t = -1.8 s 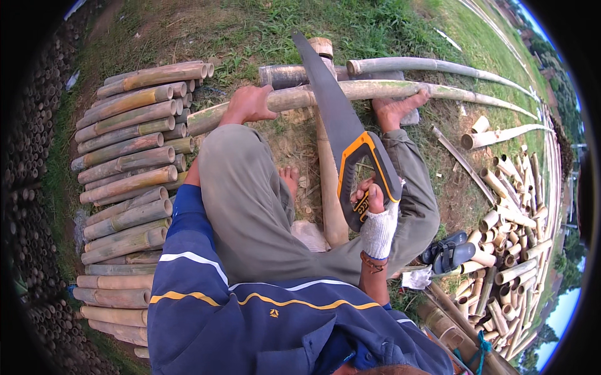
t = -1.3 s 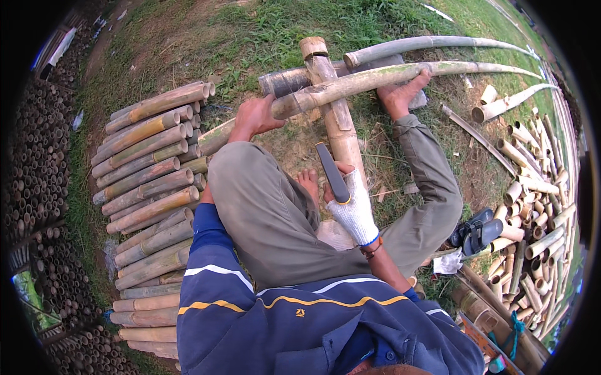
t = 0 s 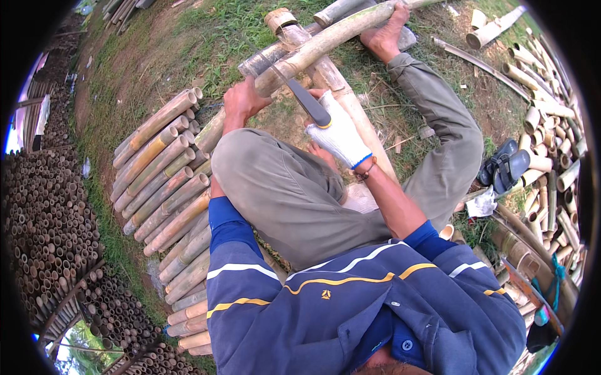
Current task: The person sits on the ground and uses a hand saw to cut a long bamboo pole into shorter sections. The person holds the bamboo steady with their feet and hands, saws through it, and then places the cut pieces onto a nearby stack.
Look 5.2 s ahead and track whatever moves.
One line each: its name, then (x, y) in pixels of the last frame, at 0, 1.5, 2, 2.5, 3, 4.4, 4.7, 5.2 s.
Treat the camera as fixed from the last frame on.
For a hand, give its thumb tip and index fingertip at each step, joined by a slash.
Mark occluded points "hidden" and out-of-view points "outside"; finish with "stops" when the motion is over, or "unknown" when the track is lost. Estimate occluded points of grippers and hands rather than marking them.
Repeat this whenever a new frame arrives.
hand saw with orange and black handle: (284, 81) (340, 134) (337, 132) (309, 90) (305, 73) (296, 86) (334, 127) (305, 87)
left hand: (284, 96)/(268, 79) (271, 102)/(257, 86) stops
right hand: (320, 123)/(326, 97) (370, 185)/(368, 155) (370, 189)/(368, 161) (331, 141)/(331, 112) (319, 117)/(320, 89) (328, 131)/(327, 105) (366, 181)/(364, 151) (331, 142)/(336, 122)

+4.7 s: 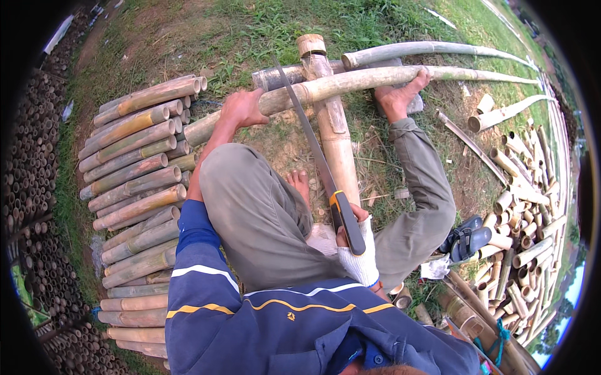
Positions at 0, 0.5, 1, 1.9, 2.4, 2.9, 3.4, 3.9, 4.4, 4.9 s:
hand saw with orange and black handle: (322, 164) (304, 117) (292, 118) (291, 114) stops
right hand: (338, 222)/(344, 195) (311, 176)/(322, 158) (305, 186)/(313, 173) (303, 190)/(313, 175) (303, 193)/(316, 176) (299, 198)/(307, 181) (301, 199)/(309, 179) (300, 200)/(306, 188) (303, 200)/(306, 191) (304, 203)/(307, 193)

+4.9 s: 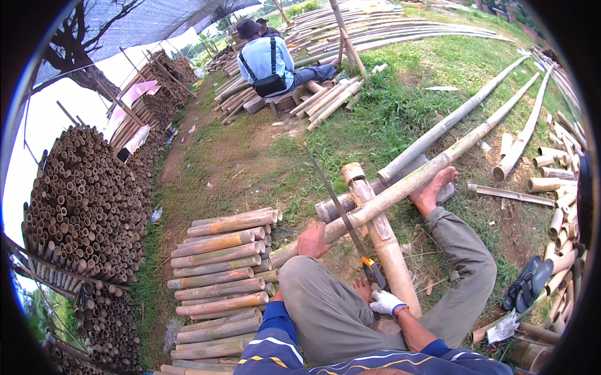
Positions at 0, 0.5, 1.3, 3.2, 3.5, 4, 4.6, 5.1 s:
right hand: (370, 305)/(373, 297) (378, 292)/(378, 282) (389, 282)/(406, 263) (390, 283)/(408, 262) (389, 281)/(408, 260) (393, 272)/(407, 261) stops

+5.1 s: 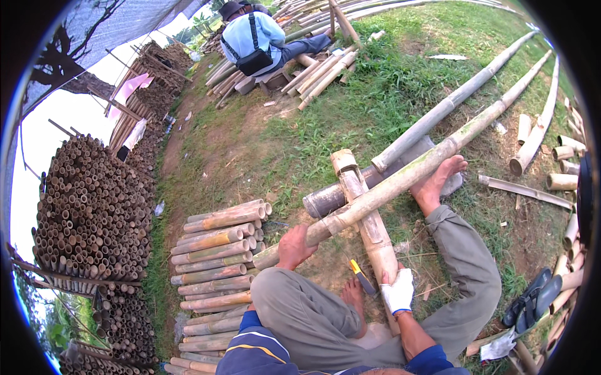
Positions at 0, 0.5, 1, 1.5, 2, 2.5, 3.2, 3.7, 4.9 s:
left hand: (316, 246)/(307, 229) (317, 245)/(309, 227) (317, 245)/(309, 227) (317, 245)/(309, 228) (319, 245)/(310, 227) (317, 244)/(308, 227) (318, 244)/(309, 227) (318, 243)/(308, 224) (151, 221)/(145, 223)

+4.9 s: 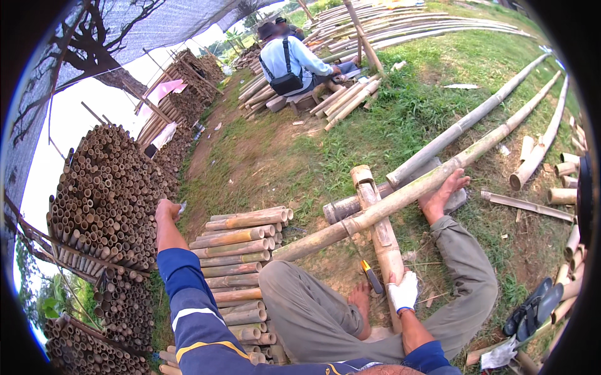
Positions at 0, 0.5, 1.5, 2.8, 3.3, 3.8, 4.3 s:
left hand: (177, 210)/(169, 211) (169, 209)/(167, 216) (452, 85)/(442, 39) (293, 210)/(281, 204) (320, 221)/(315, 228) stops
right hand: (393, 276)/(407, 269) (393, 275)/(408, 269) (394, 275)/(409, 268) (392, 274)/(406, 268) (392, 272)/(406, 269) (394, 262)/(407, 255) (403, 157)/(434, 127)

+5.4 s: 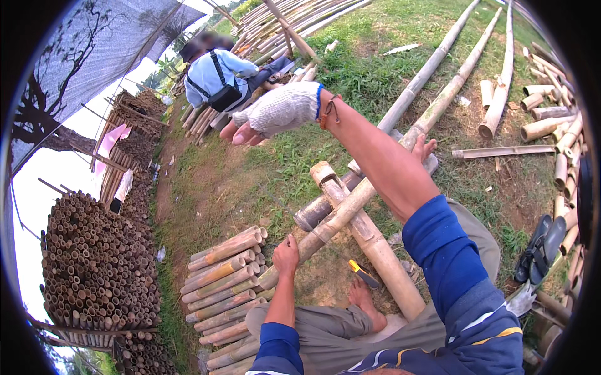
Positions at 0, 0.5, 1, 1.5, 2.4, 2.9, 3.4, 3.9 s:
right hand: (235, 142)/(229, 138) (268, 225)/(255, 204) (374, 257)/(372, 237) (373, 271)/(375, 252) (371, 276)/(373, 260) (368, 282)/(367, 263) (368, 284)/(367, 266) (363, 286)/(369, 277)

